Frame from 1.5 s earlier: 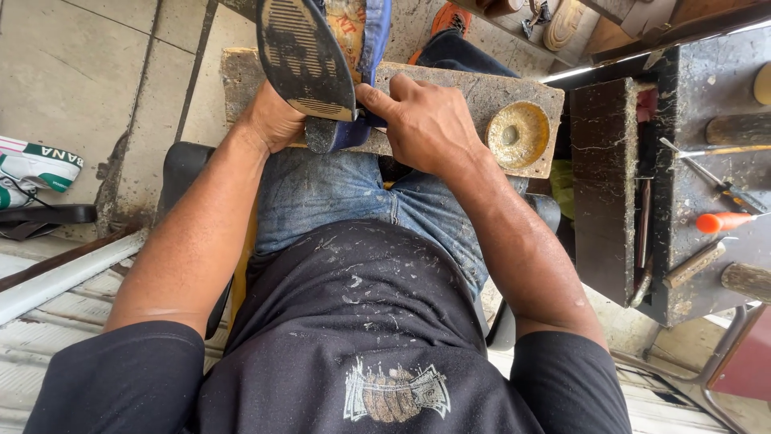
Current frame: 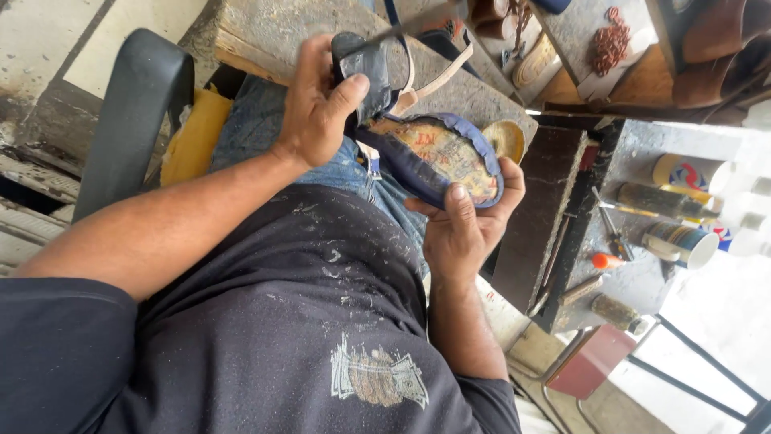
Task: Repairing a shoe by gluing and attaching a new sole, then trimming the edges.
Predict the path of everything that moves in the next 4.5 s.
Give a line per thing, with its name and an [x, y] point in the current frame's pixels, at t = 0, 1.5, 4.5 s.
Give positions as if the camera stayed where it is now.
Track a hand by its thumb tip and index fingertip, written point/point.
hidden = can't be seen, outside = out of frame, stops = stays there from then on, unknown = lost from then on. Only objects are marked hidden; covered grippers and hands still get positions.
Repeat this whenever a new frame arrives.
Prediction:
blue satin sandal with black sole: [404, 127] [384, 170] [251, 80]
small yellow glue bowl: [506, 141] [506, 141] [632, 284]
left hand: [361, 79]/[352, 55] [398, 111]/[407, 116] [276, 53]/[278, 64]
right hand: [457, 191]/[498, 165] [436, 93]/[444, 79] [609, 275]/[615, 287]

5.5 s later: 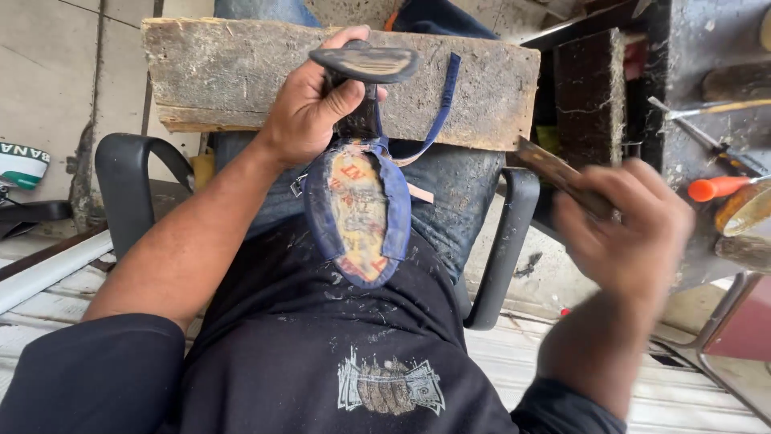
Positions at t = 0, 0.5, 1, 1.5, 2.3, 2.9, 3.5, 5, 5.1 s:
blue satin sandal with black sole: [358, 169] [326, 130] [351, 171] [345, 174] [352, 170] [345, 172] stops
wooden-handled knife: [569, 181] [522, 119] [420, 208] [420, 203] [425, 194] [426, 196] [428, 185] stops
left hand: [364, 85]/[366, 33] [358, 61]/[377, 68] [378, 130]/[350, 145] [376, 142]/[352, 153] [323, 178]/[310, 186] [324, 191]/[315, 197] [321, 200]/[316, 205] [361, 164]/[365, 148] [359, 163]/[354, 155]
right hand: [566, 192]/[573, 185] [505, 116]/[511, 111] [383, 210]/[393, 202] [379, 202]/[388, 197] [383, 200]/[389, 196] [382, 201]/[390, 198] [384, 193]/[393, 189] [377, 195]/[390, 186] [374, 193]/[386, 186]

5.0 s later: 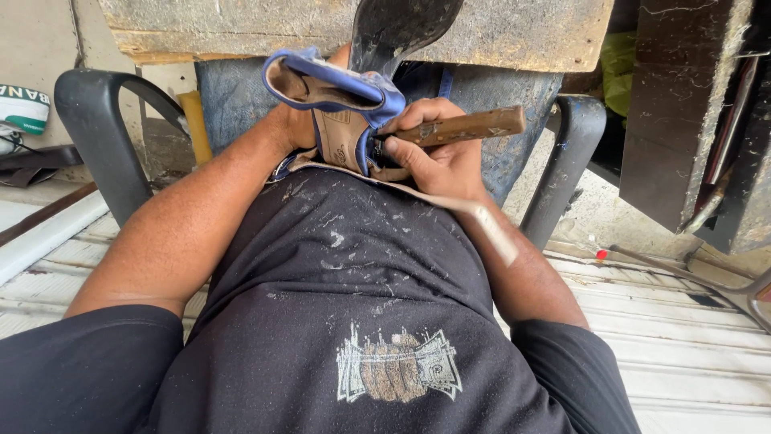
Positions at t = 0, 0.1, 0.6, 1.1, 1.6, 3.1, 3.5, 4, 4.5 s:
blue satin sandal with black sole: [343, 111] [344, 110] [342, 115] [343, 116] [345, 114] [322, 107] [313, 114] [340, 114] [335, 114]
wooden-handled knife: [453, 128] [447, 128] [437, 152] [440, 157] [456, 122] [640, 10] [521, 68] [491, 113] [441, 114]
left hand: [369, 97]/[374, 74] [365, 95]/[359, 84] [373, 97]/[367, 81] [375, 101]/[366, 84] [376, 81]/[385, 68] [362, 63]/[367, 55] [352, 69]/[359, 56] [356, 80]/[351, 69] [362, 71]/[369, 52]
right hand: [388, 140]/[403, 126] [384, 136]/[399, 126] [371, 160]/[381, 156] [375, 151]/[386, 149] [387, 127]/[405, 118] outside [496, 45]/[511, 24] [418, 133]/[429, 109] [378, 135]/[397, 115]

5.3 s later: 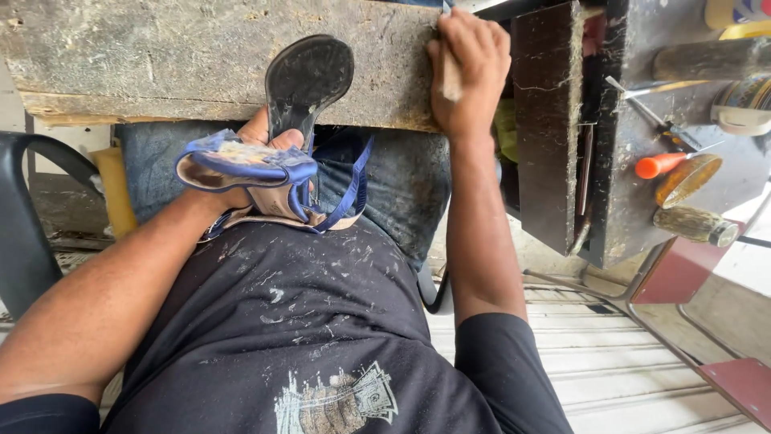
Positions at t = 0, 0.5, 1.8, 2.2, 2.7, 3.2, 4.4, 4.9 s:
wooden-handled knife: [449, 58] [398, 168] [378, 160] [370, 160] [361, 171] [376, 158] [376, 165] [377, 168]
left hand: [300, 133]/[302, 110] [221, 147]/[290, 117] [306, 164]/[295, 132] [303, 142]/[303, 122] [295, 140]/[297, 113] [293, 145]/[295, 117] [300, 143]/[307, 111] [293, 150]/[298, 111]
right hand: [426, 39]/[440, 18] [335, 176]/[353, 159] [321, 164]/[331, 160] [318, 182]/[326, 168] [309, 184]/[320, 184] [315, 179]/[327, 175] [317, 188]/[332, 179] [320, 190]/[334, 182]

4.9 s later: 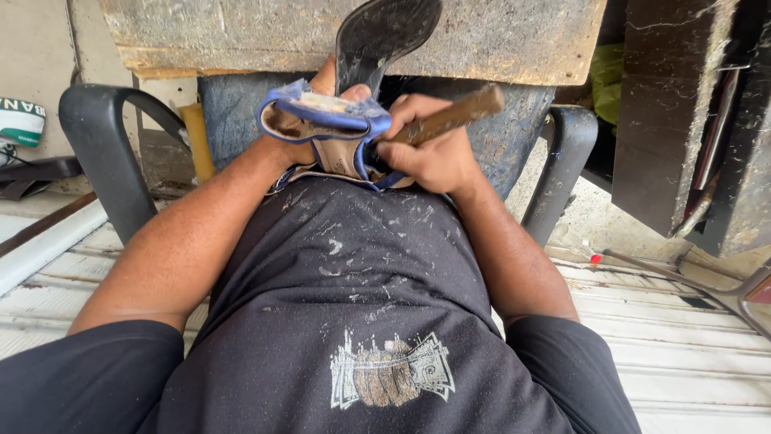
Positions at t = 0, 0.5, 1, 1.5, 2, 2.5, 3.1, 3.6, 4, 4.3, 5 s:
blue satin sandal with black sole: [334, 125] [339, 120] [337, 118] [333, 112] [341, 118] [347, 106] [334, 105] [332, 104] [332, 112] stops
wooden-handled knife: [443, 118] [449, 109] [451, 105] outside [545, 73] [468, 85] [449, 70] [453, 80] [452, 87] [449, 85] [458, 76]
left hand: [356, 99]/[362, 56] [370, 106]/[368, 79] [362, 102]/[355, 76] [341, 63]/[355, 84] [367, 62]/outside [375, 99]/[333, 6] [371, 92]/[342, 9] [368, 85]/[348, 11] [378, 101]/[349, 11] [362, 93]/[334, 23] [369, 97]/[338, 21]
right hand: [380, 141]/[395, 133] [375, 118]/[393, 114] [381, 126]/[397, 116] outside [529, 51]/[540, 35] [399, 94]/[414, 76] [384, 85]/[396, 77] [384, 90]/[401, 82] [381, 98]/[399, 91] [382, 99]/[397, 95] [382, 87]/[398, 85]

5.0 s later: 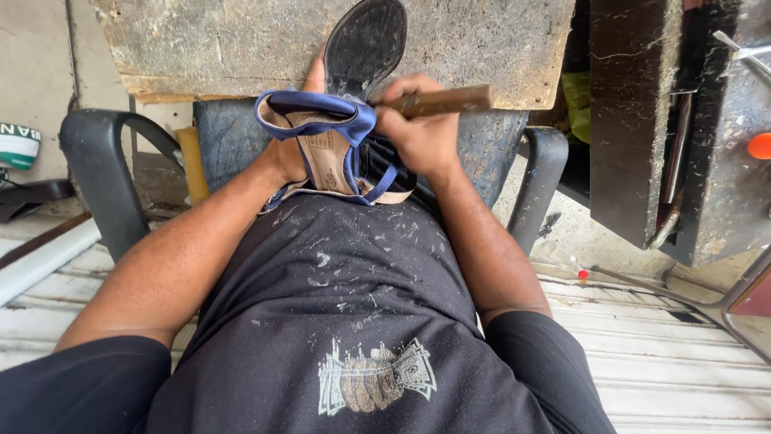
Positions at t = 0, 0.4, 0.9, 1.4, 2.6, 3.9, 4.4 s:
blue satin sandal with black sole: [324, 135] [321, 137] [323, 131] [320, 135] [320, 139] [343, 111] [325, 117]
wooden-handled knife: [436, 102] [427, 116] [430, 115] [426, 116] [416, 127] [459, 125] [428, 131]
left hand: [356, 122]/[327, 55] [365, 128]/[333, 41] [358, 122]/[330, 41] [301, 150]/[279, 91] [305, 183]/[289, 138] [303, 166]/[288, 132] [304, 175]/[293, 146]
right hand: [368, 113]/[382, 111] [368, 115]/[380, 113] [372, 117]/[381, 117] [374, 119]/[380, 119] [357, 142]/[367, 129] [402, 125]/[416, 109] [378, 128]/[391, 119]

